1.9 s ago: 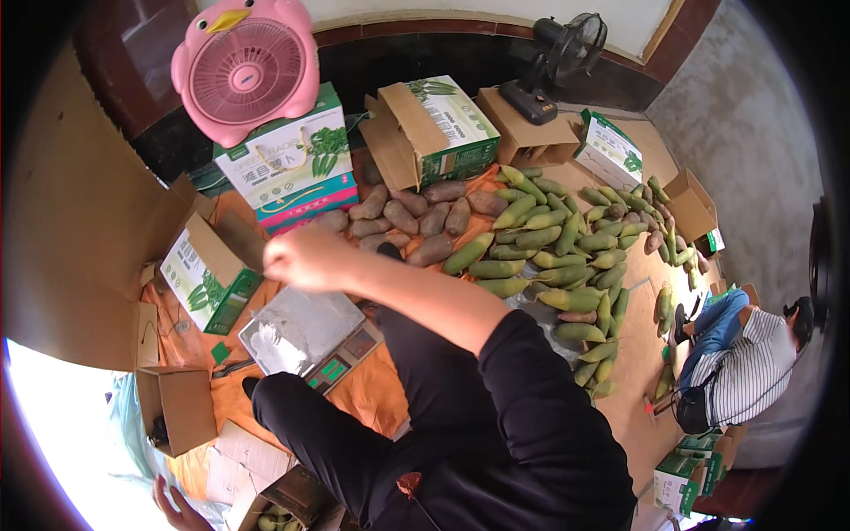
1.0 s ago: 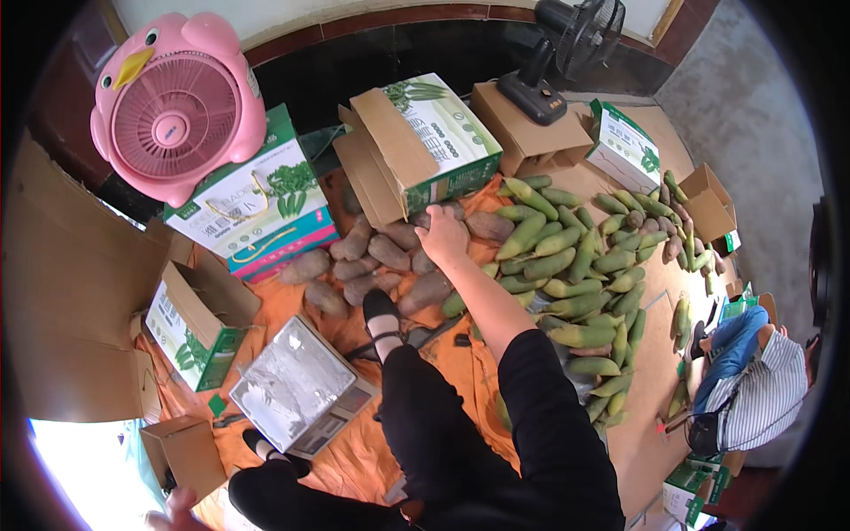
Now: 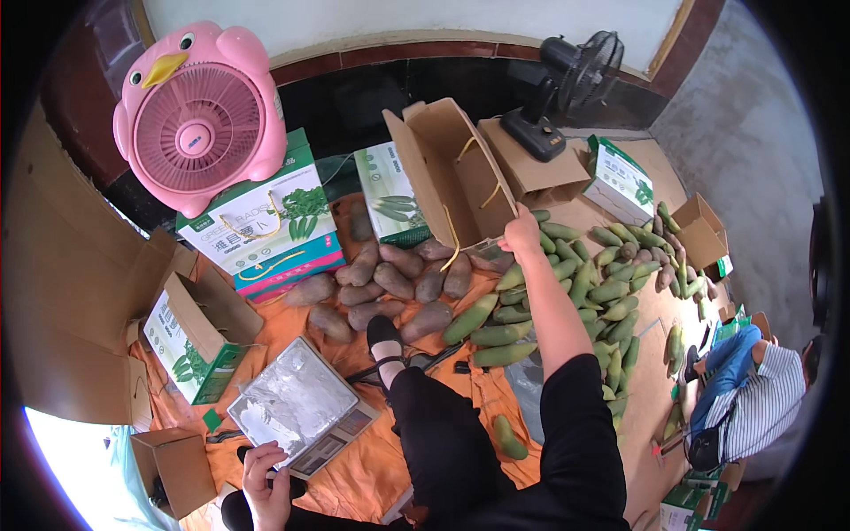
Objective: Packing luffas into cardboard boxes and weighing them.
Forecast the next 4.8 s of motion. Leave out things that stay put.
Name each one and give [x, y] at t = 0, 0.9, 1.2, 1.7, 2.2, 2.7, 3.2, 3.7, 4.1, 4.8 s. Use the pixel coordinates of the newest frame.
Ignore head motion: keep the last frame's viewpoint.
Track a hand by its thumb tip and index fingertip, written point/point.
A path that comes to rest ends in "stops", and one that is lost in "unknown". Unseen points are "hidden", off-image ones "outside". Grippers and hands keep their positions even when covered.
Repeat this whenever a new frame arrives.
green and white cardboard box with yellow handles: [452, 175] [383, 277] [300, 374] [257, 410] stops
green radish with a curled root: [509, 437] [509, 437] [509, 437] [509, 437] [509, 437] [509, 437] [503, 428] [501, 423] [473, 357] [271, 417]
left hand: [287, 473]/[287, 461] [404, 522]/[406, 501] [393, 461]/[350, 426] [300, 449]/[292, 433] [263, 465]/[264, 449] [258, 476]/[257, 460] [277, 460]/[266, 444] [281, 464]/[276, 459] stops
right hand: [514, 223]/[513, 205] [402, 425]/[402, 382] [357, 483]/[358, 450] [335, 509]/[319, 476] [491, 422]/[480, 407] [517, 412]/[523, 404] [504, 443]/[519, 425] [500, 442]/[514, 425] [471, 383]/[477, 350] [296, 423]/[281, 404]

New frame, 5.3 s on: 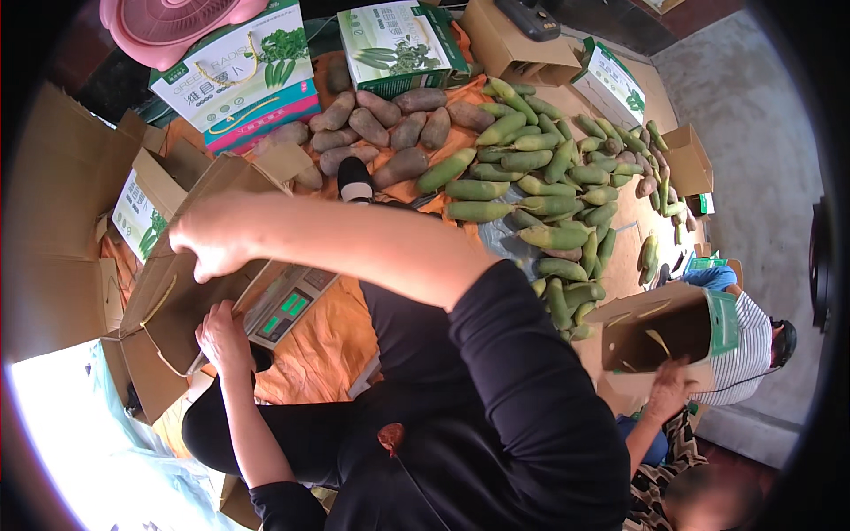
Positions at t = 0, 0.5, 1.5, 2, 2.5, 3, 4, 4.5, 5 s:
green and white cardboard box with yellow handles: [212, 272] [219, 254] [221, 258] [218, 260] [213, 269] [206, 265] [220, 264] stops
tapered green radish: hidden [476, 282] [483, 269] [466, 223] [228, 211] [261, 240] stops
right hand: [208, 276]/[194, 245] [410, 229]/[409, 214] [473, 275]/[492, 273] [460, 248]/[470, 227] [263, 232]/[231, 184] [238, 242]/[218, 227] [407, 302]/[408, 295] [451, 299]/[452, 291] [470, 301]/[486, 283]

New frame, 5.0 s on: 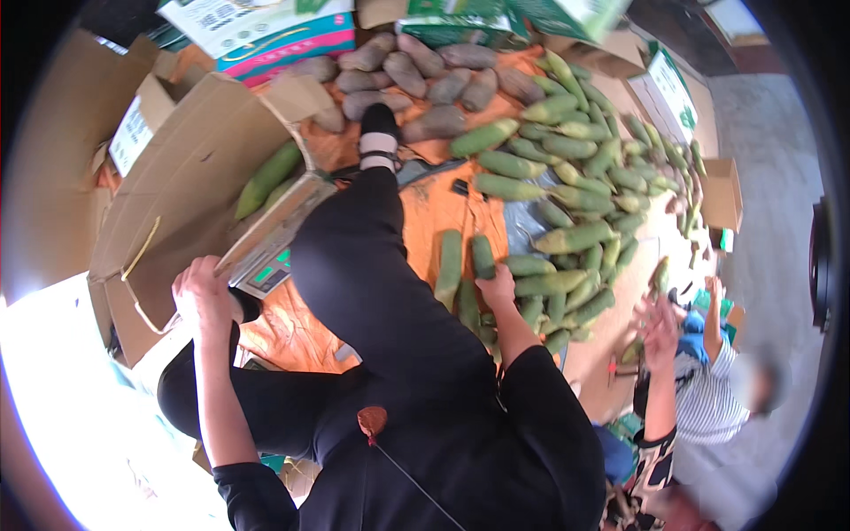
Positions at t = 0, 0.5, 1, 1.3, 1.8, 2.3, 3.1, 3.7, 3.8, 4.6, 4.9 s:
green and white cardboard box with yellow handles: [212, 206] [209, 203] [197, 214] [201, 208] [208, 232] [219, 202] [208, 209] [206, 215] [196, 222] [216, 205] [207, 204]
thick green radish: [482, 258] [479, 242] [221, 143] [185, 239] [220, 255] stops
straight green radish: [449, 265] [449, 265] [449, 265] [449, 265] [449, 265] [449, 265] [452, 245] [337, 109] [224, 180] [227, 220] [227, 220]
right hand: [479, 282]/[499, 266] [474, 263]/[490, 246] [281, 175]/[256, 98] [222, 234]/[203, 209] [171, 207]/[158, 170] [458, 218]/[463, 207] [446, 268]/[463, 257] [323, 141]/[316, 75] [222, 194]/[184, 143] [395, 185]/[399, 174] [437, 286]/[436, 281]

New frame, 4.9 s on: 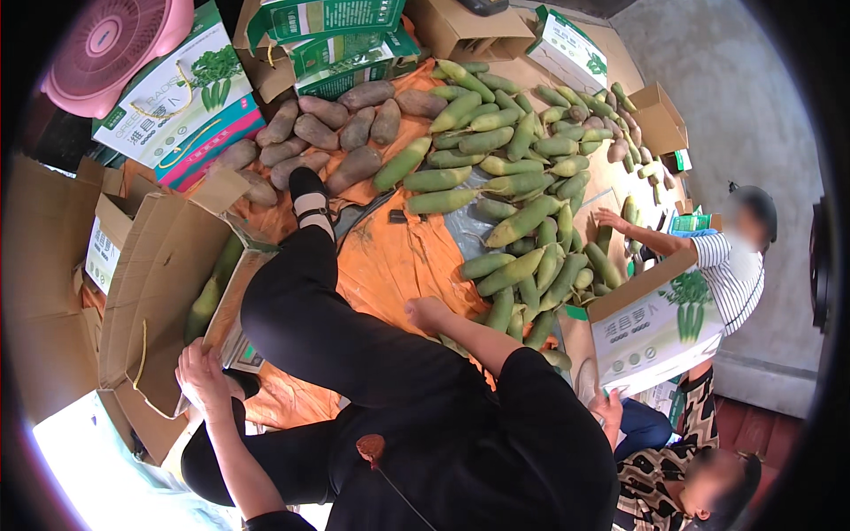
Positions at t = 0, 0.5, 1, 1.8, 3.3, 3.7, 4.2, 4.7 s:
green and white cardboard box with yellow handles: [179, 299] [181, 298] [181, 298] [181, 298] [169, 308] [168, 314] [178, 315] [182, 305]
long pale green radish: [510, 272] [510, 272] [510, 272] [510, 272] [486, 254] [291, 211] [205, 329] [205, 329]
left hand: [210, 354]/[200, 340] outside unknown
right hand: [407, 313]/[407, 308] [408, 311]/[408, 305] [446, 259]/[448, 251] [427, 313]/[428, 313] [510, 262]/[510, 242] [330, 222]/[311, 182] [250, 249]/[239, 218] [465, 302]/[467, 295]

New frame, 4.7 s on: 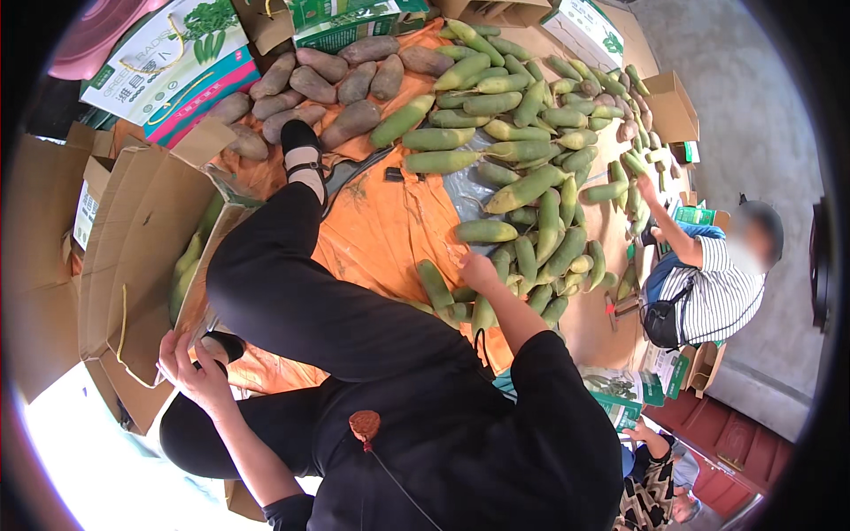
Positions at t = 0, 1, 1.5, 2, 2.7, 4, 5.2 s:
green and white cardboard box with yellow handles: [159, 265] [155, 268] [143, 281] [163, 271] [159, 265] stops
curved green radish: [483, 312] [455, 242] [180, 169] [195, 232] stops
left hand: [192, 343]/[187, 335] [205, 347]/[194, 336] [198, 346]/[186, 335] [195, 341]/[181, 330] [189, 341]/[174, 332] [188, 340]/[168, 334] [189, 335]/[169, 326]
right hand: [460, 268]/[463, 262] [455, 240]/[470, 209] [172, 201]/[197, 86] [398, 245]/[401, 235] [440, 248]/[442, 241] [405, 258]/[405, 252] [422, 271]/[422, 271]

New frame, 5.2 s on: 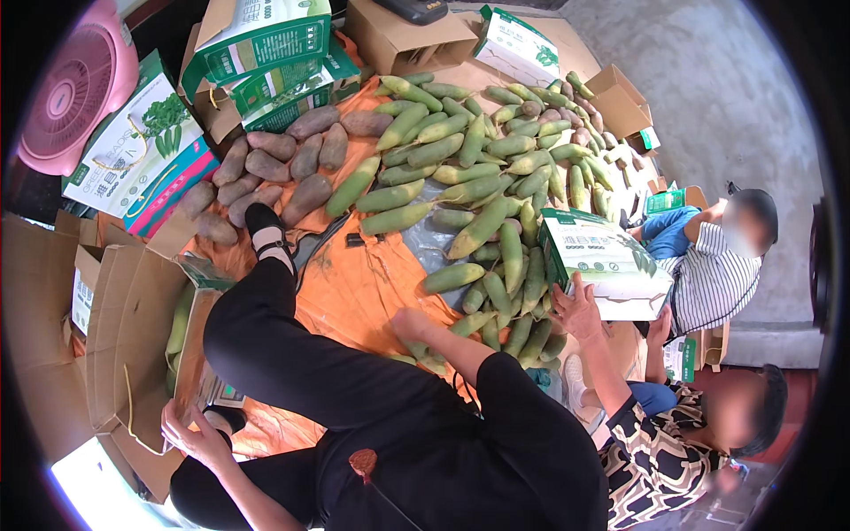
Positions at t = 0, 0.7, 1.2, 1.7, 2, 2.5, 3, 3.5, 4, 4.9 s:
pointed green radish: [414, 348] [414, 348] [401, 328] [371, 274] [363, 301] [352, 296] [294, 210] [182, 323] stops
left hand: [188, 409]/[170, 402] [188, 412]/[169, 405] [189, 413]/[169, 405] [190, 413]/[170, 406] [190, 413]/[170, 406] [203, 413]/[179, 405] [205, 412]/[180, 401] [196, 413]/[174, 402] [186, 427]/[166, 410] [208, 477]/[177, 424]
right hand: [397, 325]/[398, 324] [407, 333]/[411, 321] [398, 338]/[406, 316] [390, 267]/[402, 264] [399, 315]/[410, 303] [370, 318]/[375, 292] [293, 254]/[290, 209] [163, 352]/[138, 326] [339, 278]/[337, 269] [375, 238]/[369, 228]

